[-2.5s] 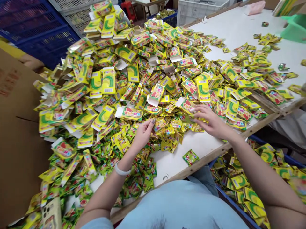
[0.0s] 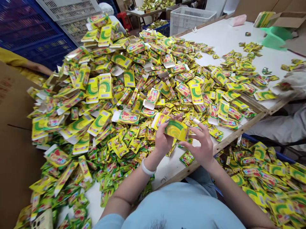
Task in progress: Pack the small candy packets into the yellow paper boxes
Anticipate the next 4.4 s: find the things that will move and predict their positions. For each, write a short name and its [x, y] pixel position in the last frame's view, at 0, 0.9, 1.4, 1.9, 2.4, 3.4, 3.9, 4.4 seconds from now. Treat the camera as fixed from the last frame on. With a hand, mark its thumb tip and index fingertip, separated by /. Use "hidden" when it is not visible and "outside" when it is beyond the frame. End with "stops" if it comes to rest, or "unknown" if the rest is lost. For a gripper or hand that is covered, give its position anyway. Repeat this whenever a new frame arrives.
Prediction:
yellow paper candy box: [172, 128] [171, 132] [173, 134] [174, 136] [174, 135] [177, 135] [181, 132] [183, 132]
bunch of small candy packets: [188, 135] [186, 137] [187, 141] [188, 144] [188, 142] hidden hidden hidden
left hand: [169, 121]/[173, 118] [172, 127]/[172, 124] [170, 126]/[171, 125] [175, 131]/[179, 132] [176, 130]/[178, 130] [168, 122]/[172, 125] [171, 121]/[180, 120] [172, 124]/[184, 122]
right hand: [183, 141]/[188, 130] [184, 153]/[179, 148] [186, 151]/[185, 148] [189, 163]/[181, 157] [188, 156]/[180, 152] [199, 144]/[207, 137] [193, 135]/[192, 128] [193, 130]/[191, 126]

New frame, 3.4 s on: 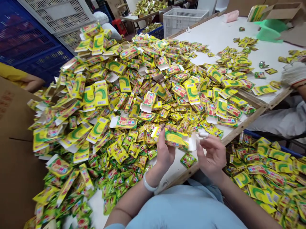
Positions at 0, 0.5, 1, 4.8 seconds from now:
yellow paper candy box: [173, 138] [178, 134] [180, 134] [178, 132]
left hand: [164, 126]/[168, 129] [168, 124]/[177, 122] [169, 126]/[181, 124] [172, 128]/[167, 119]
right hand: [197, 146]/[203, 139] [189, 137]/[189, 130] [189, 132]/[187, 128] [181, 142]/[178, 135]

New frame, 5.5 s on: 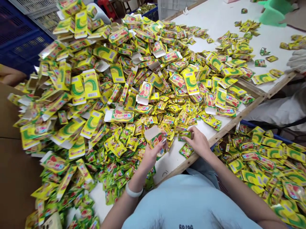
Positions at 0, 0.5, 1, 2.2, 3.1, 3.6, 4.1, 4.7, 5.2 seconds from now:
yellow paper candy box: [157, 139] [166, 141] hidden [159, 178] [169, 179] hidden hidden hidden hidden
bunch of small candy packets: [184, 135] [187, 142] [182, 139] [161, 173] hidden hidden hidden hidden hidden
bunch of small candy packets: hidden hidden hidden hidden hidden hidden hidden [155, 154] [167, 139]
left hand: [164, 141]/[164, 135] [178, 146]/[174, 139] unknown
right hand: [182, 135]/[187, 133] [185, 148]/[187, 139] [182, 137]/[186, 138] [161, 173]/[158, 173] [174, 192]/[172, 194] [193, 110]/[195, 100] [171, 133]/[167, 129] [158, 150]/[158, 144] [164, 141]/[171, 142]

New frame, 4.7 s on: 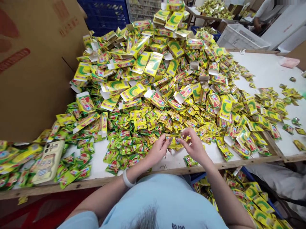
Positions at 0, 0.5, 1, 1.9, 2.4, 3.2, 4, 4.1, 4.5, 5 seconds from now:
yellow paper candy box: [156, 99] [157, 100] [173, 135] [179, 160] [253, 126] hidden hidden hidden hidden hidden
yellow paper candy box: [184, 93] [184, 93] [184, 93] [184, 93] [184, 93] [184, 93] [192, 106] [189, 115] [180, 121] [181, 141]
bunch of small candy packets: [173, 141] [188, 137] [199, 131] [184, 157] hidden hidden hidden hidden hidden hidden
bunch of small candy packets: hidden hidden hidden hidden hidden [190, 146] [211, 139] [203, 134] [193, 137] [195, 142]
left hand: [172, 140]/[172, 142] [156, 97]/[145, 98] [182, 145]/[177, 125] [182, 172]/[184, 142] [194, 154]/[194, 145] [189, 142]/[191, 145] [188, 109]/[200, 98] [186, 123]/[202, 112] [189, 127]/[192, 124] [193, 156]/[187, 150]
right hand: [178, 140]/[179, 136] [187, 136]/[189, 141] [198, 135]/[200, 131] [186, 159]/[185, 164] [250, 135]/[252, 131] [193, 148]/[196, 150] [210, 139]/[207, 137] [207, 134]/[206, 132] [197, 140]/[197, 140] [196, 146]/[194, 144]

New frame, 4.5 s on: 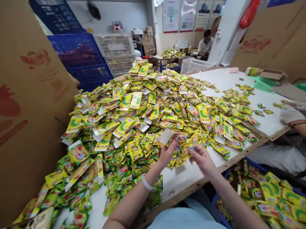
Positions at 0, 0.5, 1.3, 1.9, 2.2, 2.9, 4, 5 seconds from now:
yellow paper candy box: [171, 138] [178, 156] [183, 160] [191, 165] [191, 168] [191, 165] hidden hidden
bunch of small candy packets: [187, 148] [187, 151] [195, 157] [197, 163] hidden hidden hidden hidden
left hand: [178, 140]/[181, 137] [190, 165]/[186, 162] [194, 172]/[187, 166] [188, 169]/[192, 154] [186, 174]/[194, 160] [201, 178]/[196, 168] [164, 152]/[165, 141] [176, 146]/[176, 148]
right hand: [190, 149]/[192, 150] [189, 154]/[186, 153] [194, 159]/[189, 159] [203, 171]/[192, 169] [205, 176]/[192, 177] [196, 166]/[191, 171] [195, 155]/[189, 151] [182, 146]/[182, 148]

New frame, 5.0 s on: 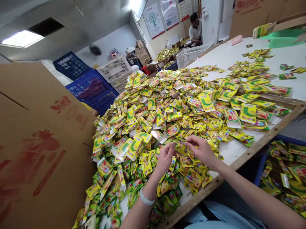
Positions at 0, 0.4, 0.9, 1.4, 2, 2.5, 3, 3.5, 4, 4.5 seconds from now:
yellow paper candy box: [172, 130] [172, 130] [173, 134] [172, 141] [179, 152] [184, 162] [192, 166] hidden hidden hidden
bunch of small candy packets: [180, 145] [195, 138] [199, 137] [191, 155] [184, 142] [188, 156] hidden hidden hidden hidden
bunch of small candy packets: hidden hidden hidden hidden hidden hidden hidden hidden [182, 144] [187, 149]
left hand: [177, 143]/[180, 145] [179, 136]/[179, 131] [177, 141]/[184, 130] [174, 138]/[168, 126] [193, 161]/[189, 158] [194, 174]/[194, 159] [202, 183]/[198, 154] [182, 146]/[176, 146] [180, 144]/[176, 147] unknown
right hand: [183, 143]/[185, 144] [194, 142]/[192, 141] [200, 142]/[196, 137] [192, 152]/[188, 149] [186, 145]/[181, 145] [194, 160]/[192, 164] [200, 175]/[199, 179] [207, 133]/[202, 122] [194, 142]/[197, 143] [189, 153]/[186, 148]

